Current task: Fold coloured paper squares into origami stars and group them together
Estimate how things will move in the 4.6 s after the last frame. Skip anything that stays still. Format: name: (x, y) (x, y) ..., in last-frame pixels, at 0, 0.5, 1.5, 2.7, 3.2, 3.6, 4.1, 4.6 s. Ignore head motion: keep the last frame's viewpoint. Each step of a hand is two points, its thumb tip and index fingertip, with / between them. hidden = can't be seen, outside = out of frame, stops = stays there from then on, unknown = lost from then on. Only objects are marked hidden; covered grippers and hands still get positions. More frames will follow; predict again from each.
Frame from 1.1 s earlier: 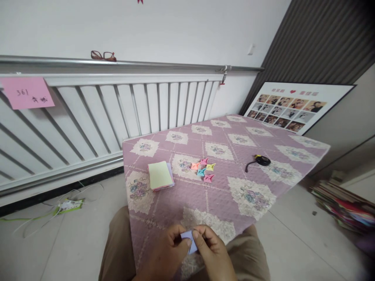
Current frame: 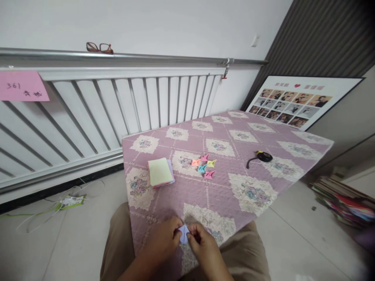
left hand: (179, 233)/(183, 232) (176, 230)/(181, 230) (177, 234)/(174, 237) (177, 250)/(182, 235) (178, 242)/(180, 236) (180, 240)/(178, 235) (180, 235)/(181, 232) (178, 230)/(181, 234)
right hand: (188, 233)/(188, 237) (191, 232)/(186, 234) (191, 237)/(186, 236) (192, 245)/(182, 236) (191, 243)/(183, 234) (189, 241)/(184, 234) (188, 234)/(185, 235) (189, 229)/(186, 237)

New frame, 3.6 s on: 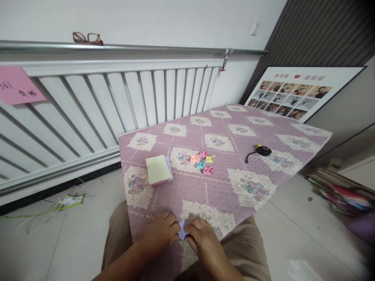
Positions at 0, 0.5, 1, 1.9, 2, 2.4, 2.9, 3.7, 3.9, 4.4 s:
left hand: (180, 236)/(177, 232) (180, 232)/(181, 229) (177, 228)/(181, 231) (177, 227)/(180, 230) unknown
right hand: (188, 237)/(183, 231) (187, 231)/(185, 232) (188, 227)/(186, 234) (186, 228)/(186, 233) (187, 228)/(186, 233) (187, 240)/(182, 229) (187, 234)/(183, 231) (186, 223)/(189, 233) stops

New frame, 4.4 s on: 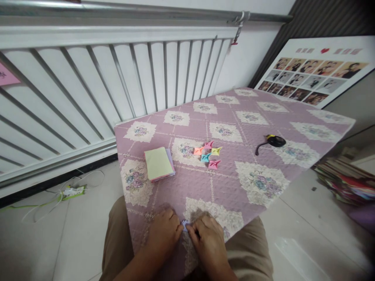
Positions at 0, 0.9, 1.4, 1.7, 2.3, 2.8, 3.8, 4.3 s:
lavender origami paper star: (185, 225) (186, 225) (186, 226) (186, 225) (187, 232) (186, 236) (193, 235) (195, 236)
left hand: (179, 224)/(178, 227) (181, 238)/(185, 231) (180, 236)/(183, 229) (180, 228)/(181, 232) (181, 234)/(182, 232) (179, 234)/(183, 234) (180, 232)/(178, 233) (180, 233)/(179, 234)
right hand: (190, 222)/(194, 234) (192, 240)/(187, 229) (196, 242)/(188, 231) (193, 229)/(191, 228) (189, 238)/(189, 230) (193, 238)/(190, 238) (205, 239)/(203, 241) (209, 242)/(205, 244)

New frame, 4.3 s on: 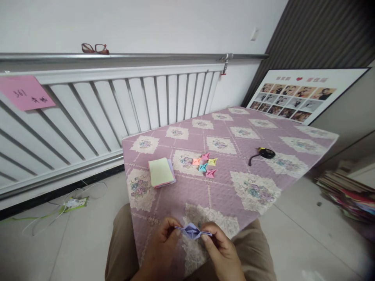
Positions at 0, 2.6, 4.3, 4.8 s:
lavender origami paper star: (192, 231) (193, 227) (224, 170) (223, 170)
right hand: (203, 233)/(201, 238) (204, 229)/(201, 222) (231, 168)/(228, 167) (231, 168)/(227, 166)

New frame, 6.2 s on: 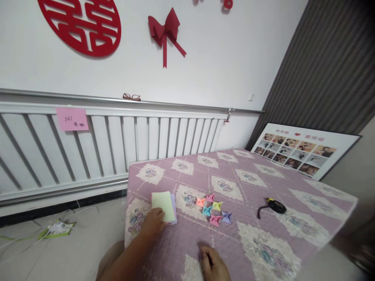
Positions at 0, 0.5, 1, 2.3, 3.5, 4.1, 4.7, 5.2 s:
light green paper square: (163, 206) (163, 205) (163, 204) (183, 266) (185, 272) stops
left hand: (163, 221)/(166, 216) (162, 217)/(163, 221) (162, 215)/(161, 216) outside (168, 275)/outside (167, 276)/outside (171, 279)/(182, 274) (171, 280)/(182, 274)
right hand: (204, 252)/(199, 251) (204, 251)/(199, 251) (204, 251)/(199, 250) outside/(188, 279) (197, 277)/outside (196, 277)/outside (197, 277)/outside outside

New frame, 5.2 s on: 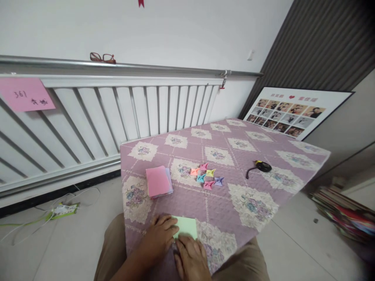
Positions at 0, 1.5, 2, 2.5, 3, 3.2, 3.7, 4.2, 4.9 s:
left hand: (172, 237)/(181, 231) (173, 241)/(176, 235) (178, 241)/(179, 238) (175, 236)/(176, 236) (169, 245)/(173, 244) (165, 239)/(169, 240) (166, 233)/(168, 237) (166, 232)/(167, 235) (175, 249)/(180, 240)
right hand: (182, 252)/(175, 240) (182, 244)/(178, 237) (184, 240)/(179, 237) (185, 242)/(180, 237) (186, 245)/(181, 246) (186, 246)/(182, 248) (186, 240)/(184, 244) stops

